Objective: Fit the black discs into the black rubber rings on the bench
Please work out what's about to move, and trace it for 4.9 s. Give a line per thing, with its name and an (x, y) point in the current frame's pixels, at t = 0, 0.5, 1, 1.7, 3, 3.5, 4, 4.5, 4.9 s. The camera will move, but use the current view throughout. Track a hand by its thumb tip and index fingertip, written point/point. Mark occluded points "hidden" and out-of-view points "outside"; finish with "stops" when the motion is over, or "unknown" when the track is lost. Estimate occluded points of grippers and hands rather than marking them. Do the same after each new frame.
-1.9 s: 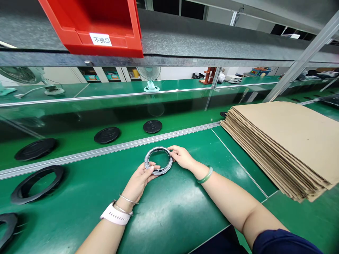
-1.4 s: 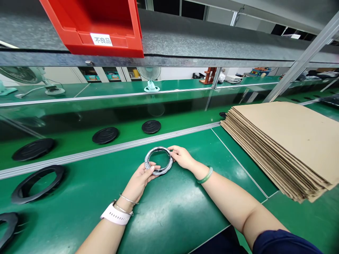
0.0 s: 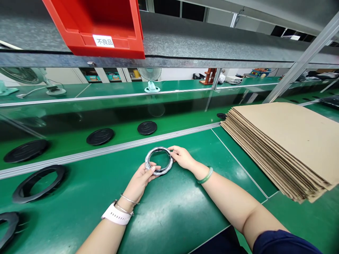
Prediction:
black round disc: (221, 116) (221, 116) (221, 116) (221, 116) (221, 116) (221, 116) (221, 116) (211, 113) (207, 113)
right hand: (170, 153)/(166, 151) (170, 153)/(166, 151) (169, 153)/(166, 151) (169, 153)/(166, 151) (170, 153)/(166, 151) (169, 153)/(166, 151) (202, 132)/(201, 129) (211, 121)/(211, 115) (209, 116)/(209, 117)

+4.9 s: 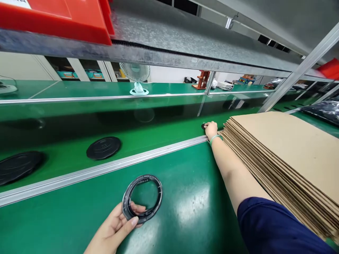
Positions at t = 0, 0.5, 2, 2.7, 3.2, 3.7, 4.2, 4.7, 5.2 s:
black rubber ring: (142, 199) (142, 199) (146, 203) (146, 204) (145, 204) (144, 203) (148, 201) (148, 203) (157, 154)
black round disc: (206, 126) (199, 133) outside hidden outside hidden hidden hidden (96, 251)
left hand: (139, 216)/(138, 206) (144, 218)/(135, 204) (150, 226)/(141, 202) (151, 227)/(142, 202) (151, 226)/(140, 204) (149, 225)/(139, 202) (149, 223)/(141, 199) (150, 226)/(142, 198) (148, 219)/(138, 191)
right hand: (205, 125)/(204, 126) (196, 129)/(194, 129) (146, 208)/(148, 204) (145, 211)/(146, 207) (146, 208)/(144, 204) (147, 203)/(141, 192) (153, 187)/(157, 182) (144, 210)/(150, 184) (153, 153)/(158, 145)

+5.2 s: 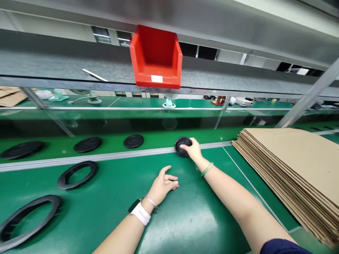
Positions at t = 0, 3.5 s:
black rubber ring: (78, 174) (152, 196)
right hand: (181, 145)/(184, 141) (141, 220)/(134, 202)

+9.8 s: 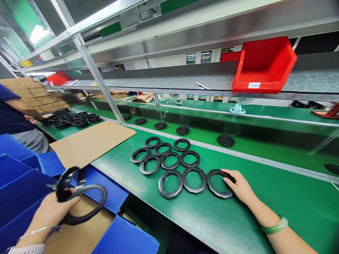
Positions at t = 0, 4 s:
black rubber ring: (221, 183) (228, 247)
right hand: (225, 177)/(221, 171) (144, 194)/(137, 148)

